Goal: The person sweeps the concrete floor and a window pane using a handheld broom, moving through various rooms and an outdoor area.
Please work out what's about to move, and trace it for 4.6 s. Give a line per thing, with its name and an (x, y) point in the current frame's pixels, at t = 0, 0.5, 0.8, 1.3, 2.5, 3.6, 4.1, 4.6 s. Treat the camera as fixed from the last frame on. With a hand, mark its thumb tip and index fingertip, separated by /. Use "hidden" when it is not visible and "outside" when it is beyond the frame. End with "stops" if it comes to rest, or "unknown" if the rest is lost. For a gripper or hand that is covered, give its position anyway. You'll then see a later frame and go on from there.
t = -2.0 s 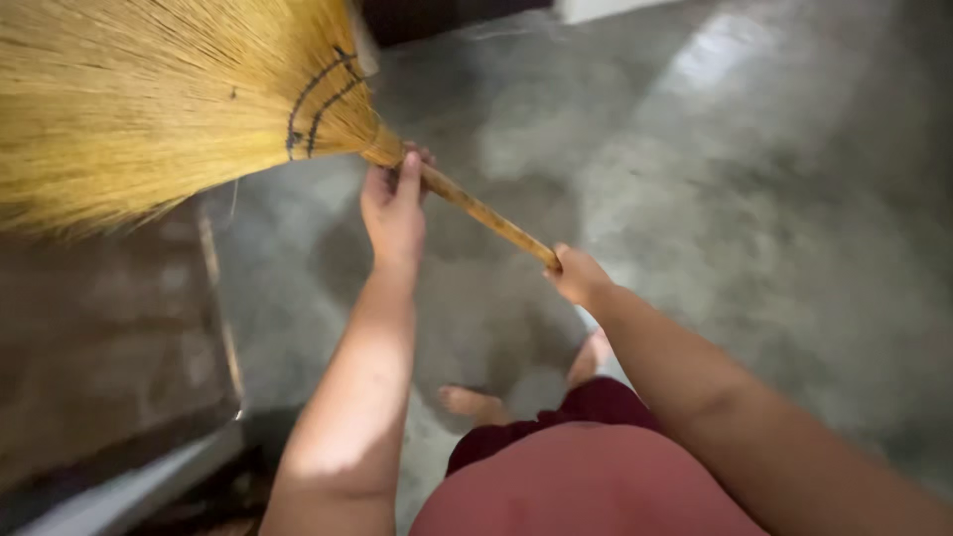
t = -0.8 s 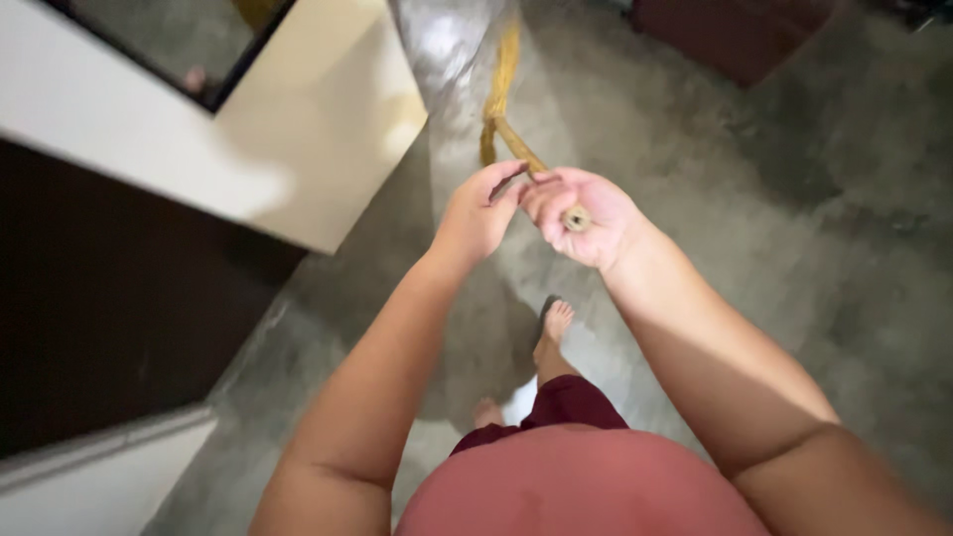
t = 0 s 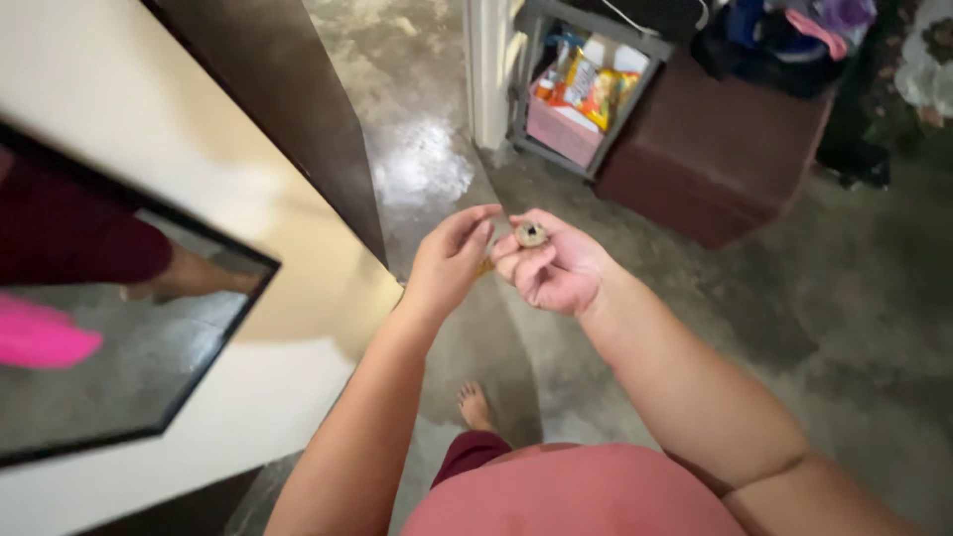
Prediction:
yellow grass broom: (506, 250) (483, 55) outside outside outside outside outside outside
left hand: (487, 227)/(496, 212) (458, 64)/(466, 56) outside outside outside outside outside outside
right hand: (519, 214)/(510, 233) (474, 41)/(472, 49) outside outside outside outside outside outside

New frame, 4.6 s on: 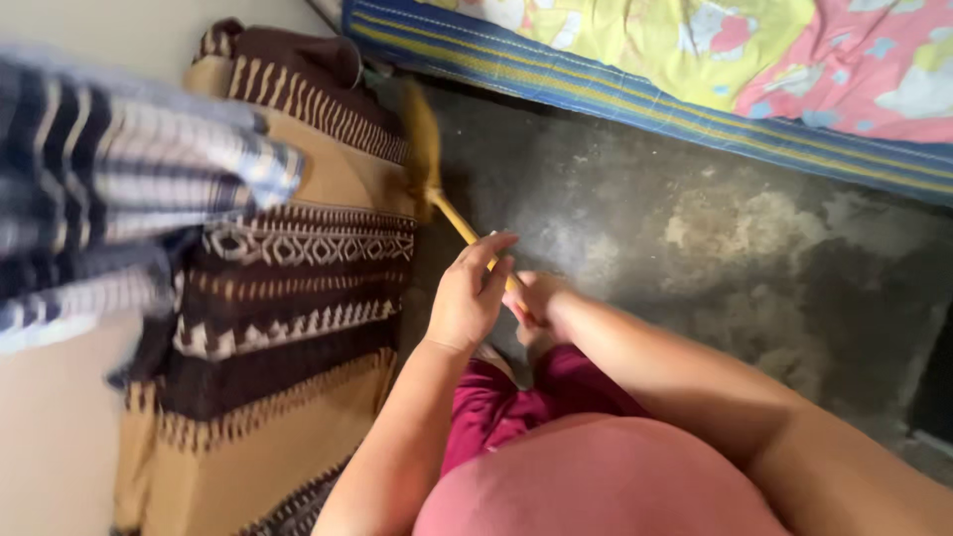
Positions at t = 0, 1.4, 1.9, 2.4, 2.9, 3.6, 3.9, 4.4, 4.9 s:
yellow grass broom: (436, 198) (752, 281) (655, 242) (653, 256) (764, 476) (781, 359) (835, 317) (899, 293) outside
left hand: (507, 268)/(510, 244) (618, 221)/(634, 215) (723, 281)/(738, 279) (791, 370)/(807, 370) (845, 433)/(861, 439) outside outside outside outside
right hand: (507, 288)/(508, 300) (666, 348)/(654, 354) (612, 328)/(618, 314) (587, 374)/(591, 360) (691, 505)/(691, 497) (726, 411)/(720, 399) (691, 381)/(701, 376) (815, 329)/(807, 332) (849, 385)/(839, 374)

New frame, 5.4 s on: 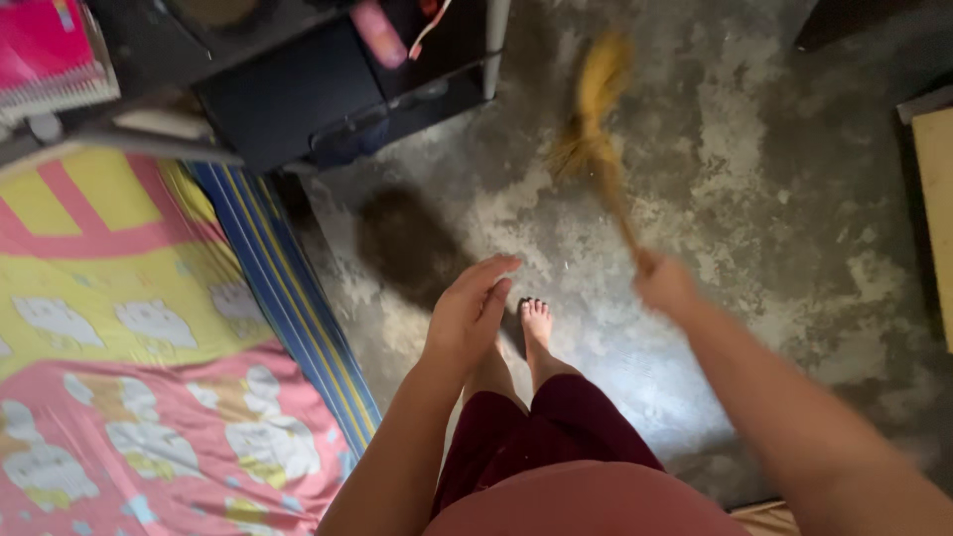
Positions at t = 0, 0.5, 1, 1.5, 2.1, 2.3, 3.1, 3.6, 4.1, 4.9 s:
yellow grass broom: (602, 153) (507, 198) (559, 67) outside outside (556, 17) (754, 203) (832, 85) (779, 334) (843, 392)
left hand: (505, 284)/(514, 264) (569, 186)/(581, 167) (726, 69)/(741, 45) (699, 13)/outside outside outside outside (905, 114)/(925, 110) outside outside
right hand: (639, 278)/(637, 253) (598, 282)/(590, 271) (642, 208)/(628, 179) (678, 139)/(677, 112) (684, 67)/(681, 66) (630, 147)/(622, 132) (689, 285)/(688, 284) (776, 208)/(765, 199) (729, 345)/(721, 344) (780, 414)/(779, 412)

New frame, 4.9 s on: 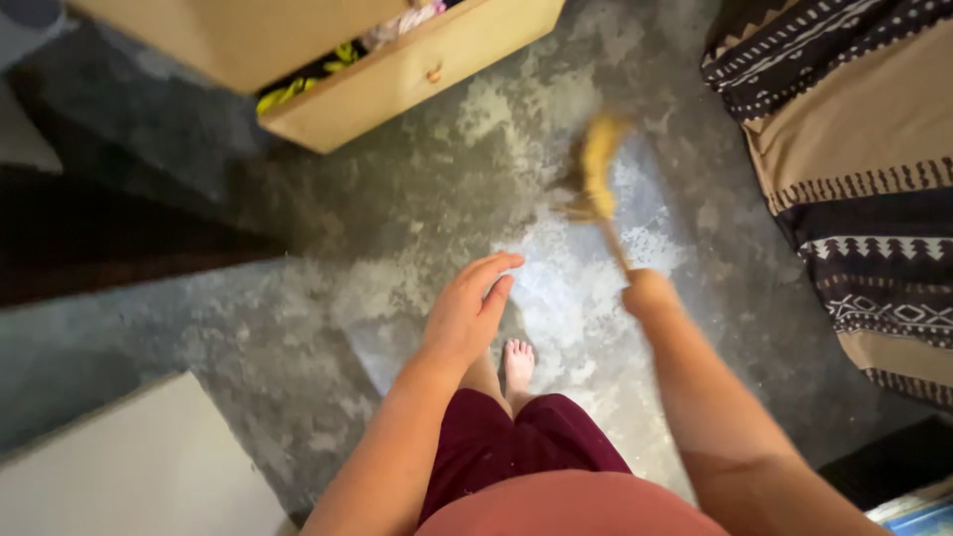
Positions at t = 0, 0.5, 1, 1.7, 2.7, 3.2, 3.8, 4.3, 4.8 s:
yellow grass broom: (603, 211) (528, 109) outside outside (643, 54) (495, 108) (404, 221) (456, 190) (247, 211)
left hand: (506, 281)/(515, 261) (554, 160)/(563, 142) outside outside (622, 89)/(620, 74) (513, 150)/(510, 130) (467, 239)/(454, 220) (267, 292)/(241, 277) outside
right hand: (631, 293)/(630, 280) (655, 247)/(637, 218) outside outside (677, 122)/(660, 96) (679, 176)/(656, 157) (499, 214)/(492, 218) (532, 204)/(535, 209) (426, 234)/(403, 209)

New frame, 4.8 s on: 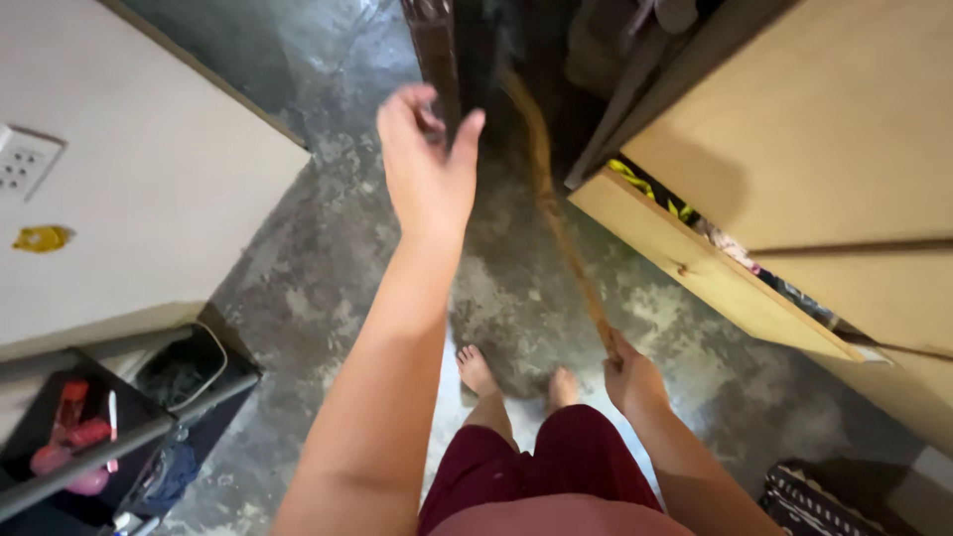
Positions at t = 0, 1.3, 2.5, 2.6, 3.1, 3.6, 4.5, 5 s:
yellow grass broom: (548, 201) (466, 165) outside outside outside outside (455, 72) (474, 21)
dark brown door with metal knob: (436, 52) (270, 19) outside stops
left hand: (477, 118)/(430, 91) (187, 28)/(90, 1) outside outside outside outside (311, 44)/(307, 27) (152, 71)/(74, 46)
right hand: (610, 362)/(615, 328) (535, 238)/(532, 232) outside outside (596, 5)/outside (536, 25)/(539, 22) (525, 140)/(511, 123) (535, 100)/(516, 70)

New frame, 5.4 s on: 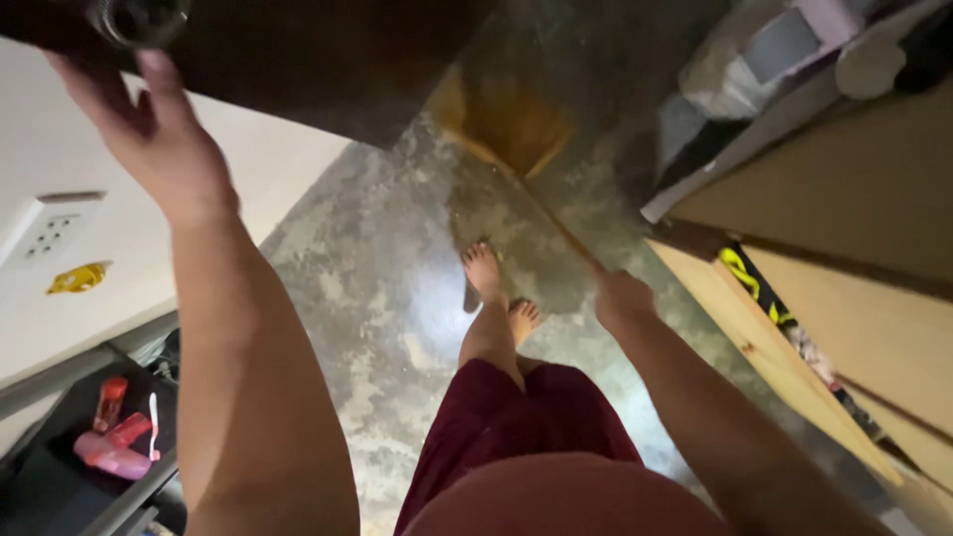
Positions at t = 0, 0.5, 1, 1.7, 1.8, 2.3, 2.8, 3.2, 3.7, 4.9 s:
yellow grass broom: (514, 173) (619, 162) (543, 259) (536, 320) (572, 325) (417, 267) (310, 334) (405, 293) (409, 98) outside
dark brown door with metal knob: (305, 60) (358, 111) (403, 181) (470, 356) (460, 337) stops
left hand: (159, 80)/(60, 47) (213, 99)/(132, 72) (331, 157)/(257, 133) (371, 367)/(369, 332) (342, 371)/(341, 338) (326, 372)/(325, 344) (254, 374)/(246, 347) (273, 336)/(262, 312) (296, 271)/(287, 240) outside
right hand: (609, 293)/(597, 262) (641, 265)/(638, 232) (631, 433)/(624, 391) (551, 478)/(566, 448) (560, 489)/(574, 465) (447, 352)/(448, 348) (446, 496)/(443, 486) (453, 296)/(456, 288) (519, 136)/(503, 113) (414, 93)/(417, 80)

